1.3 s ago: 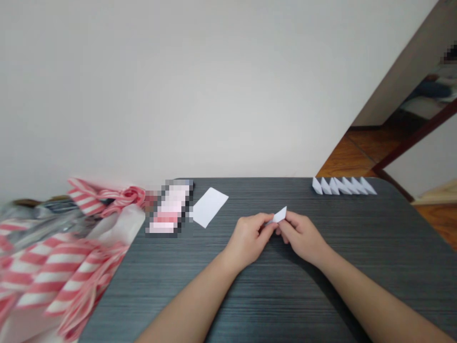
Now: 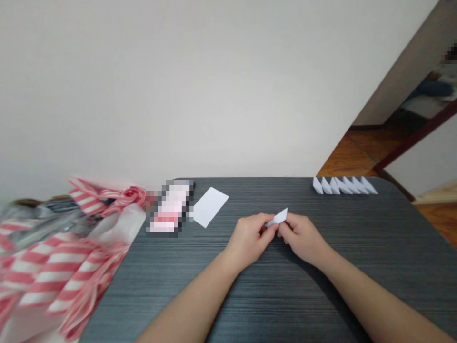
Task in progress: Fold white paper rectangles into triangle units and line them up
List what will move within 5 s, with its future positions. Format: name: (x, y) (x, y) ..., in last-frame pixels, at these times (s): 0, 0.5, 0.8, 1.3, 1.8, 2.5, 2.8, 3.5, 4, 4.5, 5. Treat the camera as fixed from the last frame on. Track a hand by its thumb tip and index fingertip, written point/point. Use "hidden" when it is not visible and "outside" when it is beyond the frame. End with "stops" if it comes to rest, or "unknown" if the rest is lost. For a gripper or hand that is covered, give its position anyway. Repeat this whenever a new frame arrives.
folded white paper triangle unit: (278, 217) (278, 217) (278, 217) (278, 216) (275, 211) (272, 212) (273, 212) (313, 181) (311, 184) (312, 184) (309, 188)
left hand: (276, 227)/(277, 222) (276, 226)/(278, 222) (275, 226)/(278, 222) (273, 223)/(277, 217) (262, 212)/(267, 209) (261, 212)/(265, 208) (264, 211)/(267, 208) (267, 210)/(268, 210) (265, 211)/(268, 214) (265, 211)/(267, 213) (246, 208)/(249, 204)
right hand: (280, 225)/(280, 235) (280, 225)/(281, 236) (279, 223)/(279, 234) (287, 212)/(285, 218) (288, 214)/(283, 215) (285, 216)/(282, 219) (287, 216)/(285, 221) (320, 191)/(320, 197) (317, 191)/(318, 199) (317, 190)/(320, 200) (280, 224)/(274, 206)

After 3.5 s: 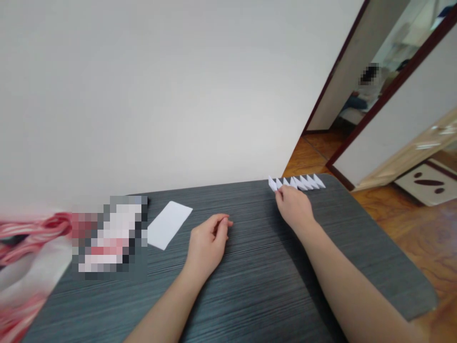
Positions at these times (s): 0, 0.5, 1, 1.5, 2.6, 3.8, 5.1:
white paper rectangle: hidden hidden hidden hidden (163, 213) (158, 211) (202, 219)
thin stack of white paper rectangles: (169, 224) (169, 224) (169, 224) (169, 224) hidden (148, 215) (172, 212)
left hand: (228, 220)/(230, 220) (226, 222)/(230, 223) (226, 221)/(230, 223) (206, 221)/(210, 217) (161, 220)/(163, 225) (161, 218)/(165, 221) (185, 212)/(188, 214)
right hand: (279, 192)/(279, 198) (276, 193)/(278, 201) (275, 192)/(280, 201) (244, 231)/(237, 214) unknown

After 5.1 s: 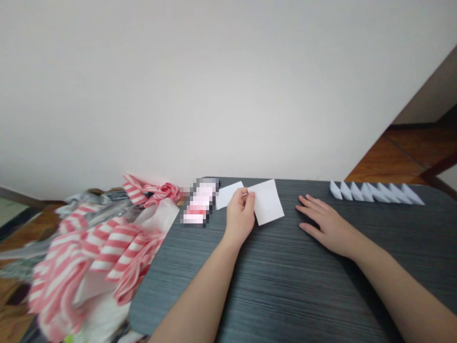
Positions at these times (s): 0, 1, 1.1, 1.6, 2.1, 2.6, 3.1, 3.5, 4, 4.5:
white paper rectangle: (266, 202) (301, 213) (300, 215) (300, 219) (303, 218) (304, 217) (303, 217) (303, 217) (307, 223) (313, 233)
left hand: (253, 193)/(254, 195) (290, 209)/(290, 210) (290, 208)/(290, 207) (293, 211)/(290, 205) (294, 211)/(292, 205) (295, 215)/(294, 220) (294, 214)/(293, 221) (294, 213)/(294, 223) (297, 217)/(295, 227) (305, 225)/(302, 234)
right hand: (301, 225)/(295, 209) (312, 215)/(309, 213) (313, 216)/(309, 215) (316, 217)/(304, 215) (312, 216)/(304, 211) (313, 215)/(305, 210) (312, 216)/(305, 210) (312, 216)/(305, 211) (311, 219)/(303, 215) (308, 219)/(303, 222)

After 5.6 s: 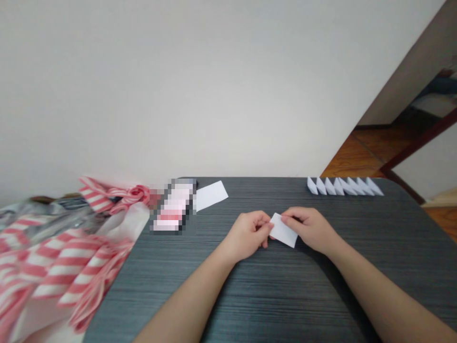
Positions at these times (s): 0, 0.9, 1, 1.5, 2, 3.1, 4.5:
white paper rectangle: (284, 231) (279, 225) (278, 223) (275, 221) (276, 222) (275, 237) (276, 229)
left hand: (275, 226)/(274, 235) (269, 221)/(267, 231) (268, 220)/(266, 229) (266, 218)/(264, 227) (266, 219)/(265, 222) (272, 223)/(273, 231) (265, 215)/(265, 225)
right hand: (281, 219)/(279, 227) (287, 217)/(286, 227) (287, 216)/(286, 225) (288, 215)/(290, 225) (289, 217)/(293, 226) (280, 225)/(279, 230) (287, 218)/(289, 227)

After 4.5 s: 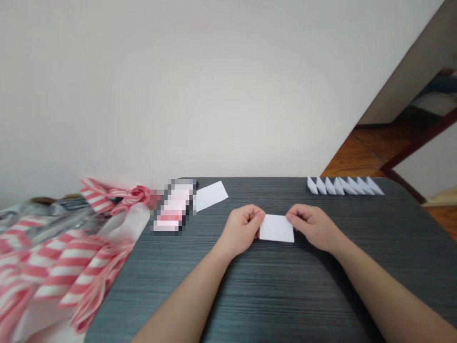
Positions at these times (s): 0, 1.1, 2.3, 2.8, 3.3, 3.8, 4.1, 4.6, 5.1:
white paper rectangle: (276, 228) (280, 231) (276, 221) (277, 219) (276, 219) (276, 219) (278, 222) (279, 225) (278, 228)
left hand: (265, 214)/(264, 223) (274, 224)/(273, 236) (271, 216)/(271, 214) (272, 216)/(271, 212) (271, 216)/(269, 220) (272, 217)/(269, 221) (274, 220)/(272, 229) stops
right hand: (287, 217)/(290, 226) (283, 215)/(284, 223) (288, 218)/(276, 218) (284, 217)/(276, 214) (284, 217)/(276, 213) (283, 217)/(277, 213) (280, 219)/(274, 221) (280, 218)/(279, 226) (278, 221)/(278, 230)

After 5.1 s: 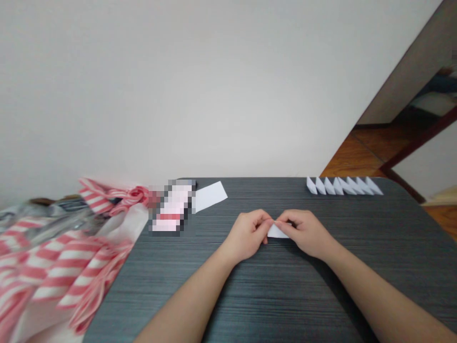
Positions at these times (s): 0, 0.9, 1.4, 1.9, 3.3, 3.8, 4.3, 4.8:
white paper rectangle: (277, 231) (275, 227) (275, 225) (276, 225) (276, 226) (276, 226) (277, 225) (276, 221)
right hand: (277, 224)/(278, 232) (279, 220)/(280, 230) (282, 220)/(286, 231) (283, 221)/(288, 232) (283, 219)/(287, 229) (281, 221)/(286, 232) (281, 221)/(283, 229) (283, 218)/(289, 231)

